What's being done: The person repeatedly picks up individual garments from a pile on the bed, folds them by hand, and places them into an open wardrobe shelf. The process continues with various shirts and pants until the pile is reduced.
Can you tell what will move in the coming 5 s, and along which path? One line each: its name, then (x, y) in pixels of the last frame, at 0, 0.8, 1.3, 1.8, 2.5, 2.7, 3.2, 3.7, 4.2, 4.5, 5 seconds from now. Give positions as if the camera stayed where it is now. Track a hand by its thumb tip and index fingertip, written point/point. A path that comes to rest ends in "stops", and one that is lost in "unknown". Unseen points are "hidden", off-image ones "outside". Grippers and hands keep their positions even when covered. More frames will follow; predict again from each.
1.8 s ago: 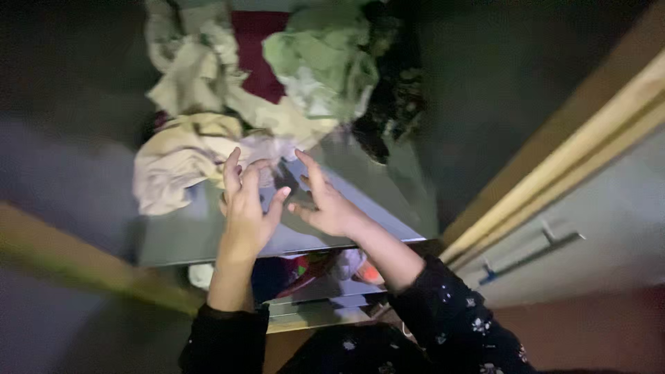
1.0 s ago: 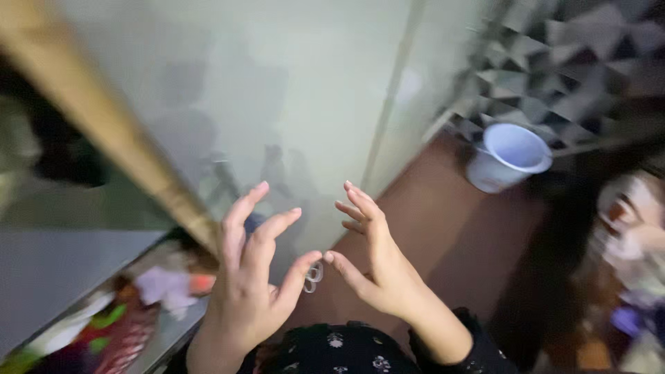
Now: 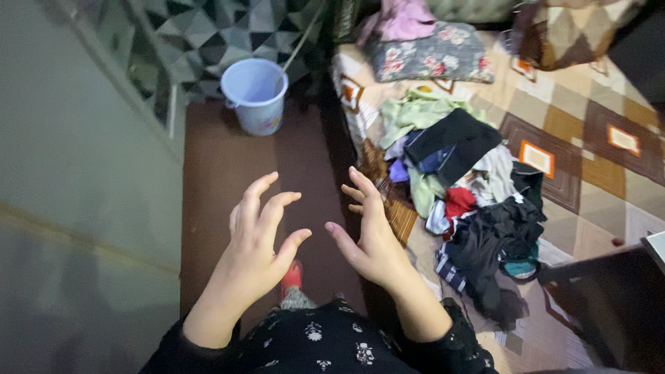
black garment: (455, 143) (455, 143) (455, 143) (455, 143) (460, 128) (464, 106) (368, 93) (285, 198) outside outside outside
left hand: (307, 236)/(295, 194) (378, 127)/(379, 96) (422, 130)/(423, 109) (430, 132)/(430, 115) (414, 129)/(411, 115) (398, 130)/(392, 116) (333, 156)/(320, 143) (257, 259)/(234, 249) outside outside outside
right hand: (329, 229)/(356, 173) (413, 132)/(445, 102) (478, 138)/(507, 124) (459, 172)/(482, 167) (472, 134)/(494, 127) (466, 102)/(489, 88) (381, 81)/(404, 51) (276, 162)/(284, 116) (151, 360)/(104, 299) outside outside

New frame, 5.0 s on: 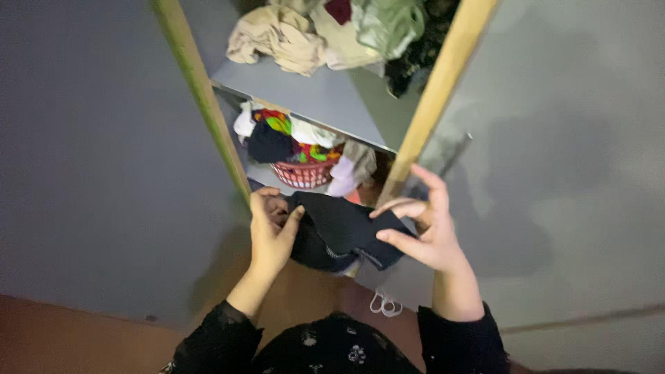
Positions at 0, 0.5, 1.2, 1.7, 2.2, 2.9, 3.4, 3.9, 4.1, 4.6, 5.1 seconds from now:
black garment: (338, 231) (295, 166) (284, 96) outside (263, 22) (180, 10) hidden hidden hidden hidden hidden
left hand: (301, 209)/(279, 191) (261, 161)/(228, 147) (268, 122)/(232, 89) (202, 91)/(161, 66) (204, 82)/(168, 59) (278, 137)/(266, 102) (392, 251)/(399, 207) outside outside outside outside
right hand: (381, 233)/(417, 165) (326, 202)/(350, 137) (298, 117)/(340, 58) outside (256, 53)/(262, 14) (301, 131)/(323, 90) (408, 263)/(450, 243) outside outside outside outside

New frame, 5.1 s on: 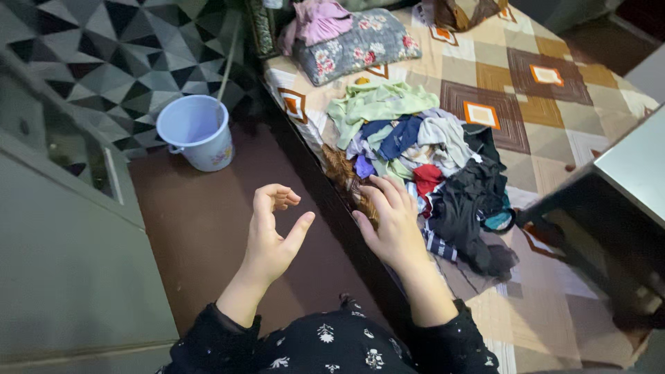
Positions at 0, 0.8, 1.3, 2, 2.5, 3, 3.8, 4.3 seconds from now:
light green garment: (379, 104) (379, 104) (379, 104) (376, 101) (379, 60) (329, 84) (255, 227) (237, 282)
left hand: (309, 215)/(287, 191) (355, 128)/(341, 109) (368, 106)/(354, 91) (353, 102)/(339, 91) (346, 103)/(331, 91) (302, 116)/(283, 101) (207, 247)/(188, 263) (224, 367)/outside
right hand: (357, 215)/(363, 188) (413, 100)/(425, 76) (399, 107)/(409, 84) (385, 124)/(397, 102) (357, 73)/(367, 46) (322, 105)/(315, 67) (260, 169)/(244, 135) (190, 266)/(156, 206)

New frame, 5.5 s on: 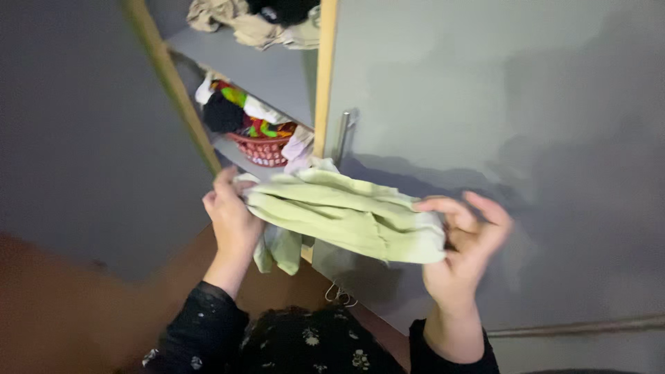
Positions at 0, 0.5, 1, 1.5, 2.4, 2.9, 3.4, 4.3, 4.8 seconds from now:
light green garment: (338, 216) (252, 203) (278, 211) (341, 120) (341, 92) (307, 116) (293, 135) (256, 178) hidden
left hand: (262, 199)/(234, 169) (260, 196)/(254, 181) (259, 215)/(241, 208) (237, 209)/(197, 210) (232, 191)/(193, 181) (242, 191)/(210, 179) (226, 208)/(191, 192) (356, 329)/(345, 304) outside
right hand: (417, 224)/(467, 197) (284, 259)/(315, 162) (304, 187)/(340, 132) (387, 114)/(442, 81) (348, 89)/(395, 22) (285, 167)/(289, 97) (298, 171)/(296, 110) outside outside

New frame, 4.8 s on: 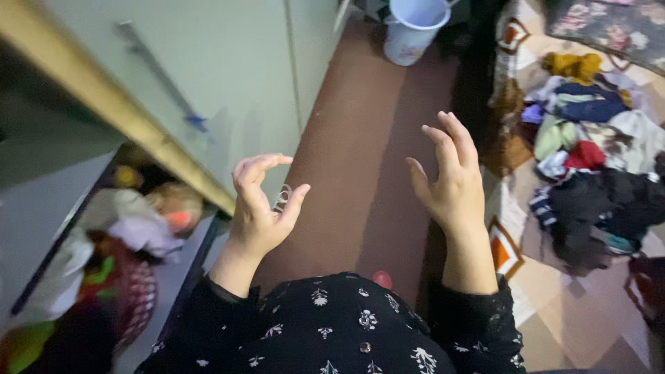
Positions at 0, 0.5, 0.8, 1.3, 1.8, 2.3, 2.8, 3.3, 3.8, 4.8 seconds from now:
white garment: (634, 141) (634, 141) (634, 141) (634, 141) (634, 141) (634, 141) (634, 141) (634, 141) outside outside
left hand: (302, 185)/(272, 159) (431, 161)/(430, 125) (456, 125)/(458, 82) (490, 78)/(501, 23) (510, 72)/(536, 20) (573, 72)/(603, 32) (615, 83)/(644, 50) (654, 88)/outside outside outside
right hand: (413, 162)/(429, 130) (541, 160)/(569, 133) (569, 155)/(596, 128) (600, 127)/(635, 104) (615, 116)/(651, 96) outside outside (607, 168)/(640, 158) (620, 183)/(654, 176) outside

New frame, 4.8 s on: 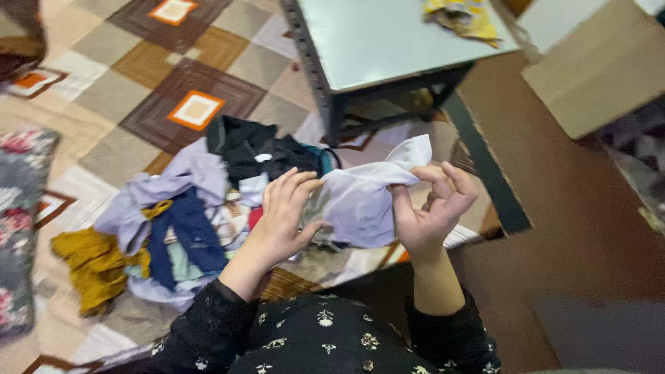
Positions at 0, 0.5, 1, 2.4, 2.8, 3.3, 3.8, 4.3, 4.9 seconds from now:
white garment: (366, 199) (653, 297) outside outside hidden hidden hidden hidden hidden
left hand: (323, 225)/(318, 182) (532, 275)/(551, 245) (626, 252)/(641, 230) outside outside unknown
right hand: (396, 184)/(445, 166) (646, 274)/outside outside outside unknown

